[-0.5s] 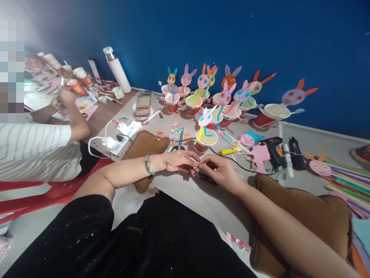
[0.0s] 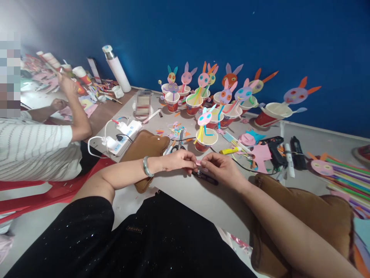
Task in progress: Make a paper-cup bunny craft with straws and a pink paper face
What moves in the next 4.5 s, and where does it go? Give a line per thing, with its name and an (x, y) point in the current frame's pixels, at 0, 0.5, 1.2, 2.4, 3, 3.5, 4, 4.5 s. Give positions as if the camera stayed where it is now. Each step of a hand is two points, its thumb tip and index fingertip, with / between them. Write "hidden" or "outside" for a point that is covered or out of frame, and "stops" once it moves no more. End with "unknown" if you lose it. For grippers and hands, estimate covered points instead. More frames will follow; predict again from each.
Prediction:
small pink paper piece: (198, 163) (200, 163) (206, 161) (206, 168) (206, 168) (206, 168) (206, 168) hidden
small pink paper piece: hidden hidden hidden (201, 161) (202, 164) (206, 164) (206, 164) (212, 159)
left hand: (201, 167)/(196, 167) (164, 142)/(166, 142) (169, 139)/(169, 142) (201, 163)/(203, 163) (201, 162)/(199, 167) (198, 162)/(195, 164) (196, 159)/(194, 157) (209, 188)/(209, 173)
right hand: (200, 161)/(202, 164) (199, 161)/(204, 164) (207, 159)/(211, 164) (211, 163)/(214, 166) (209, 163)/(214, 168) (210, 163)/(212, 167) (210, 162)/(210, 166) (213, 162)/(214, 165)

